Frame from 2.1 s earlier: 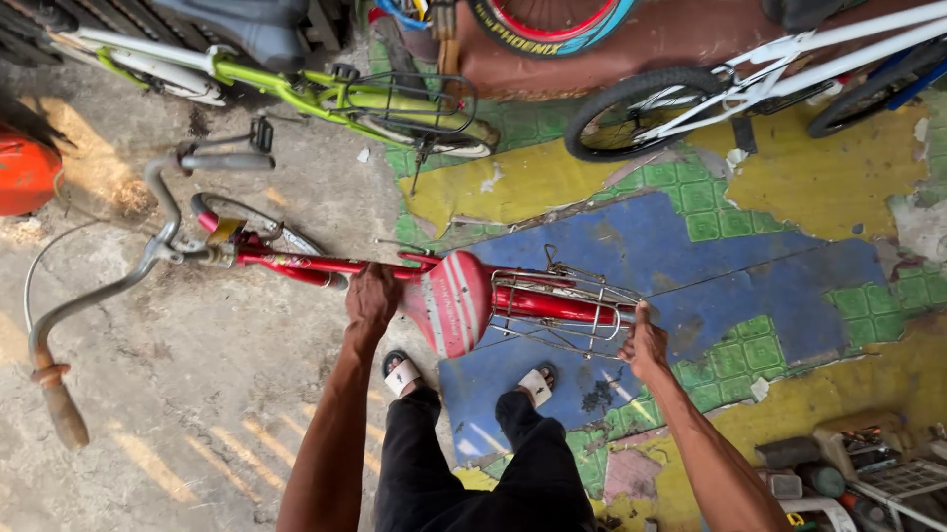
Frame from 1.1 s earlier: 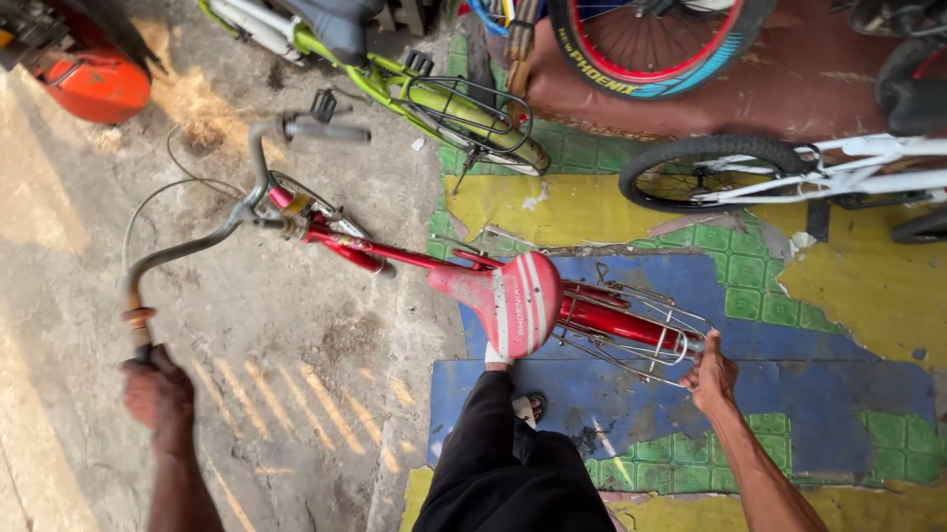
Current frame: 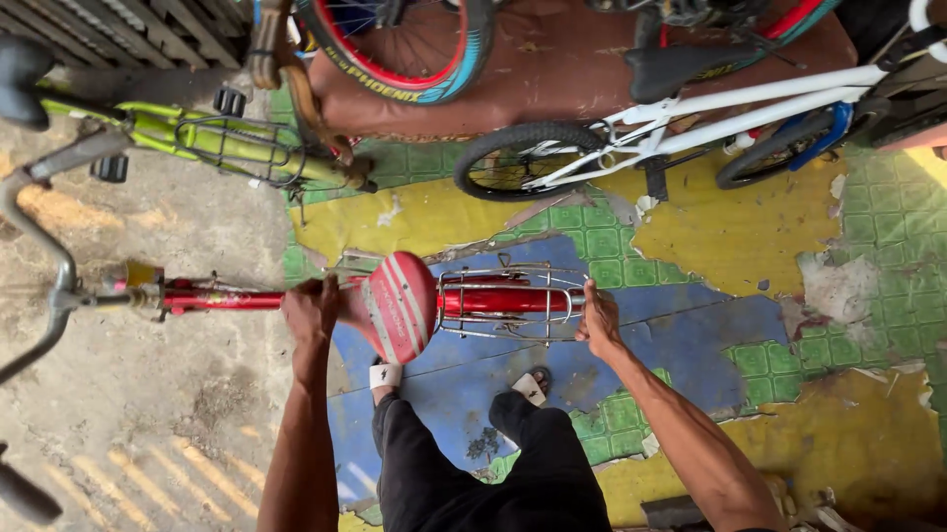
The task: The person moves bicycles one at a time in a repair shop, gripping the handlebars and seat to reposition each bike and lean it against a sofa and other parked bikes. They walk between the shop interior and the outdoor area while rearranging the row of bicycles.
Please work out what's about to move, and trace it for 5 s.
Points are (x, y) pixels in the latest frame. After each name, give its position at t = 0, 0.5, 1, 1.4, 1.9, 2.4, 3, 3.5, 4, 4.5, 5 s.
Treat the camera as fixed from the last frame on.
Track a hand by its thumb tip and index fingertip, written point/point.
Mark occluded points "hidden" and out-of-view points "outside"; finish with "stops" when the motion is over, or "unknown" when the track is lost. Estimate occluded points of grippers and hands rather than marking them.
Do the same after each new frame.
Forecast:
red bicycle with pink striped saddle: (329, 300) (379, 289) (459, 271) (577, 258) (632, 242) (684, 219) (701, 212) (643, 246) (684, 215) (686, 204) (693, 186)
left hand: (335, 257)/(327, 273) (381, 275)/(371, 280) (449, 273)/(442, 284) (560, 250)/(550, 261) (623, 248)/(621, 264) (679, 215)/(675, 233) (712, 198)/(704, 214) (664, 204)/(647, 210) (569, 201)/(540, 214) (554, 189)/(558, 210) (549, 140)/(545, 176)
right hand: (587, 265)/(586, 303) (621, 252)/(626, 292) (681, 237)/(681, 275) (782, 202)/(785, 241) (831, 177)/(829, 206) (863, 142)/(871, 174) (869, 136)/(872, 164) (843, 143)/(852, 148) (782, 158)/(761, 178) (772, 163)/(770, 183) (799, 145)/(801, 173)

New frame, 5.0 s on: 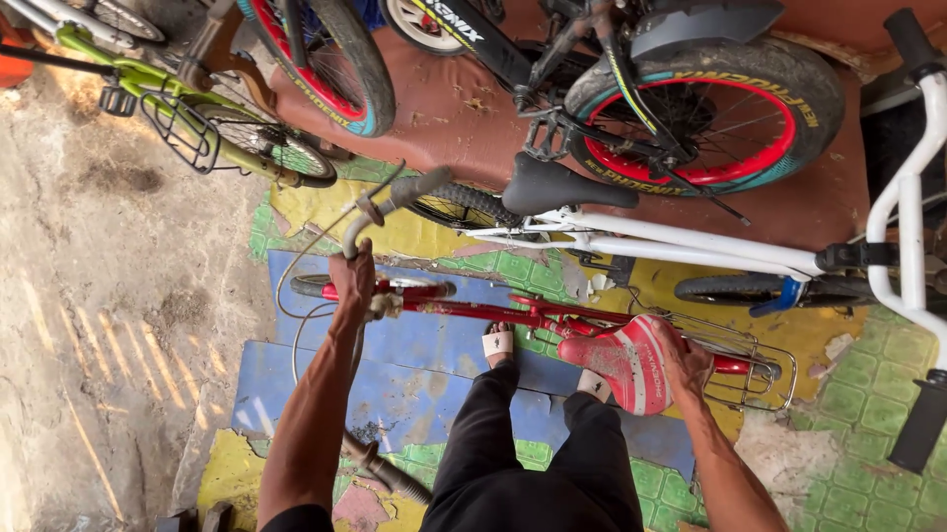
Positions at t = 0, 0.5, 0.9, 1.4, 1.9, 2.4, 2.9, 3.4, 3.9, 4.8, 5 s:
red bicycle with pink striped saddle: (511, 316) (536, 291) (531, 281) (527, 274) (538, 269) (551, 276) (545, 276) stops
left hand: (371, 229)/(367, 257) (409, 175)/(400, 201) (407, 159)/(402, 185) (429, 161)/(419, 181) (435, 171)/(415, 179) (413, 207)/(398, 216) (407, 213)/(393, 217) (402, 212)/(388, 214) (401, 205)/(390, 212) (403, 209)/(392, 211) (401, 214)/(391, 216)
right hand: (655, 315)/(661, 340) (669, 310)/(678, 329) (669, 301)/(676, 332) (667, 296)/(670, 329) (692, 303)/(679, 313) (704, 328)/(677, 340) (682, 315)/(656, 316) (679, 298)/(659, 300) (680, 286)/(658, 289) (686, 305)/(668, 300) (680, 305)/(667, 302)

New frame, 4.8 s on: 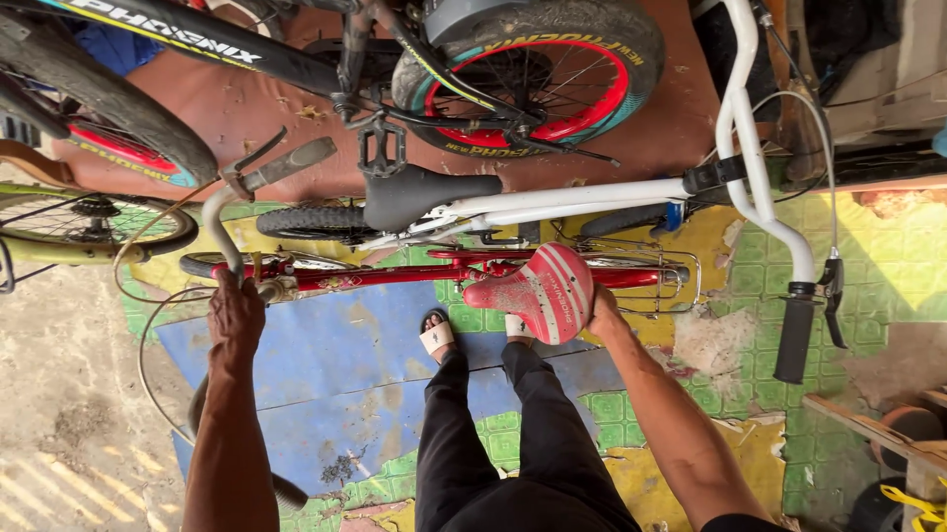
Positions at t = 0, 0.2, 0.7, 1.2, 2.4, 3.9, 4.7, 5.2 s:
red bicycle with pink striped saddle: (436, 273) (435, 276) (434, 279) (435, 278) (423, 274) (362, 254) stops
left hand: (249, 271)/(238, 277) (249, 277)/(239, 283) (248, 281)/(239, 283) (253, 276)/(239, 282) (338, 295)/(287, 271) (403, 410)/(371, 403) outside outside
right hand: (578, 268)/(561, 267) (573, 268)/(561, 268) (572, 267)/(559, 264) (575, 265)/(563, 265) (588, 280)/(578, 293) (611, 255)/(610, 251) (250, 451)/(265, 431) (151, 470)/(156, 446)

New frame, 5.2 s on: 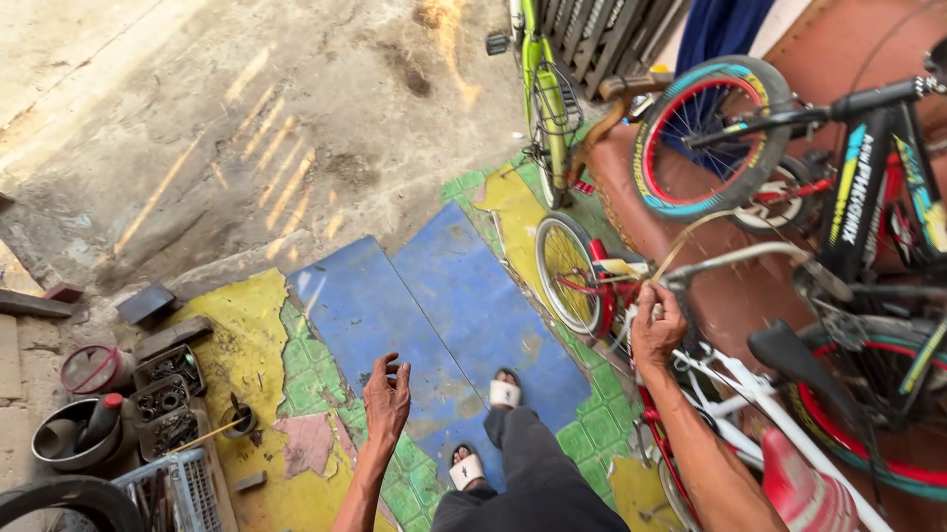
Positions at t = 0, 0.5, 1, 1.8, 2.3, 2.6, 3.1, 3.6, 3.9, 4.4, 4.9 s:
lime green and white folding bicycle: (536, 59) (536, 59) (536, 59) (536, 59) (536, 59) (532, 27) (531, 20) (538, 31) (539, 30) (535, 16) outside
left hand: (406, 364)/(396, 353) (383, 238)/(372, 230) (378, 137)/(371, 132) outside outside outside outside outside outside outside outside
right hand: (646, 285)/(650, 281) (556, 195)/(559, 194) (539, 125)/(544, 128) (522, 9)/(533, 17) outside/(588, 4) outside/(589, 12) outside outside outside outside outside

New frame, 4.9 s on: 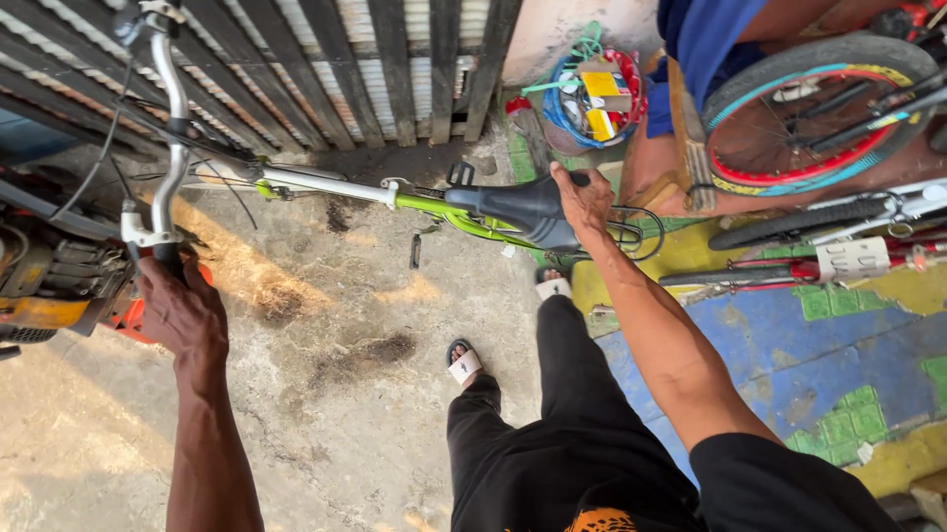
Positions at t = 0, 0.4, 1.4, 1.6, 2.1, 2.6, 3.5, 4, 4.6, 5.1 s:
lime green and white folding bicycle: (425, 204) (434, 200) (422, 227) (420, 235) (431, 256) (467, 278) (521, 309) (551, 319) (584, 338) (621, 339)
left hand: (186, 243)/(158, 244) (197, 220)/(156, 227) (163, 303)/(146, 327) (170, 331)/(152, 348) (152, 329)/(152, 350) (207, 343)/(193, 364) (357, 443)/(348, 453) (372, 486)/(370, 476) (443, 500)/(440, 490) (527, 487)/(517, 485)
right hand: (552, 160)/(570, 171) (568, 145)/(582, 153) (553, 226)/(560, 236) (551, 251)/(553, 258) (566, 295)/(567, 301) (625, 329)/(620, 334) (715, 376)/(705, 371) (741, 391)/(738, 378) (752, 382)/(770, 366) (770, 429)/(775, 421)

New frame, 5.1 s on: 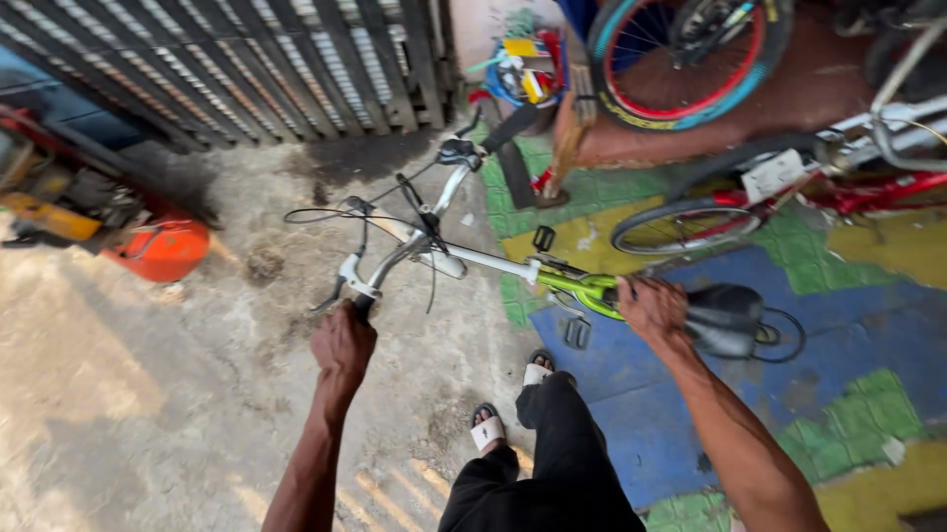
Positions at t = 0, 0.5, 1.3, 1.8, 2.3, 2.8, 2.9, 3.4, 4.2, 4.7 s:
lime green and white folding bicycle: (555, 279) (589, 271) (647, 285) (712, 308) (764, 345) (796, 385) (802, 392) (830, 399) (901, 380) outside
left hand: (362, 309)/(357, 312) (456, 239)/(422, 216) (487, 237)/(451, 255) (564, 265)/(521, 263) (607, 324)/(571, 317) (666, 390)/(625, 383) (673, 402)/(630, 401) (660, 437)/(616, 437) (735, 428)/(690, 458) (894, 422)/(878, 446)
right hand: (614, 277)/(627, 277) (639, 267)/(652, 271) (685, 286)/(695, 287) (755, 304)/(759, 307) (819, 335)/(822, 339) (856, 375)/(859, 376) (859, 383)/(867, 383) (884, 388)/(888, 392) (946, 349)/outside outside

